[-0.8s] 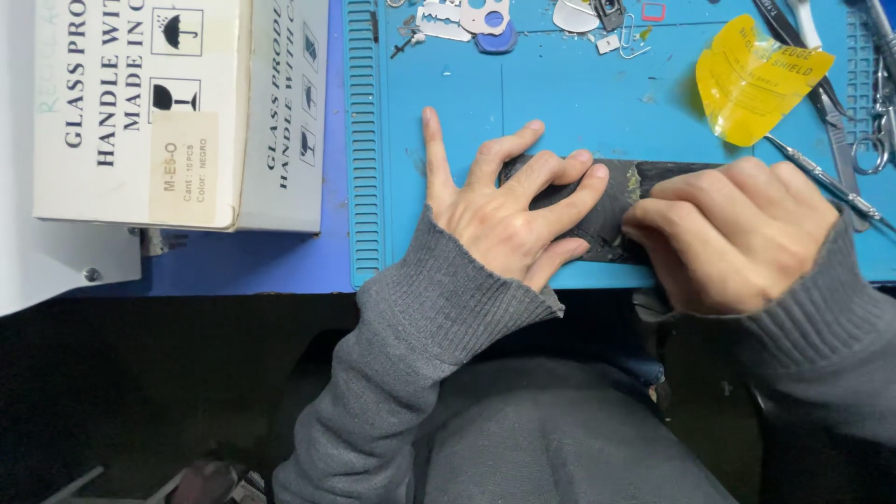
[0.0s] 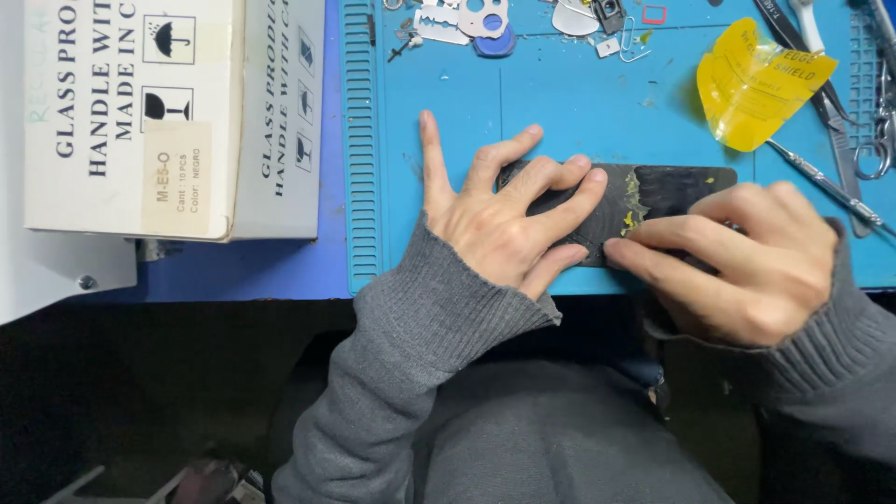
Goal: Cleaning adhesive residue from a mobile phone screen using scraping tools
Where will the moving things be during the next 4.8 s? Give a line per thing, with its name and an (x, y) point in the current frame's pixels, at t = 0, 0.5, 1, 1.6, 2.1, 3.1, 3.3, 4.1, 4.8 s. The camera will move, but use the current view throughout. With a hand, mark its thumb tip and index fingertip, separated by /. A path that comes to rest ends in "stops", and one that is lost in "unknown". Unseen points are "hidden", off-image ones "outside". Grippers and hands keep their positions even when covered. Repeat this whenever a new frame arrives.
small yellowish clump of adhesive residue: (630, 221) (630, 221) (630, 221) (633, 225) (635, 227) (637, 253) (706, 242) hidden hidden
left hand: (586, 250)/(600, 179) (587, 249)/(595, 178) (587, 242)/(597, 192) (587, 245)/(600, 191) (593, 248)/(598, 195) (594, 249)/(600, 197) (592, 249)/(602, 197) (574, 265)/(638, 164) (578, 264)/(616, 135)
right hand: (645, 265)/(611, 239) (659, 217)/(670, 217) (663, 219)/(663, 210) (633, 223)/(634, 216) (659, 217)/(663, 218) (660, 249)/(657, 252) (712, 225)/(703, 223) (745, 184)/(761, 166) (797, 213)/(773, 178)

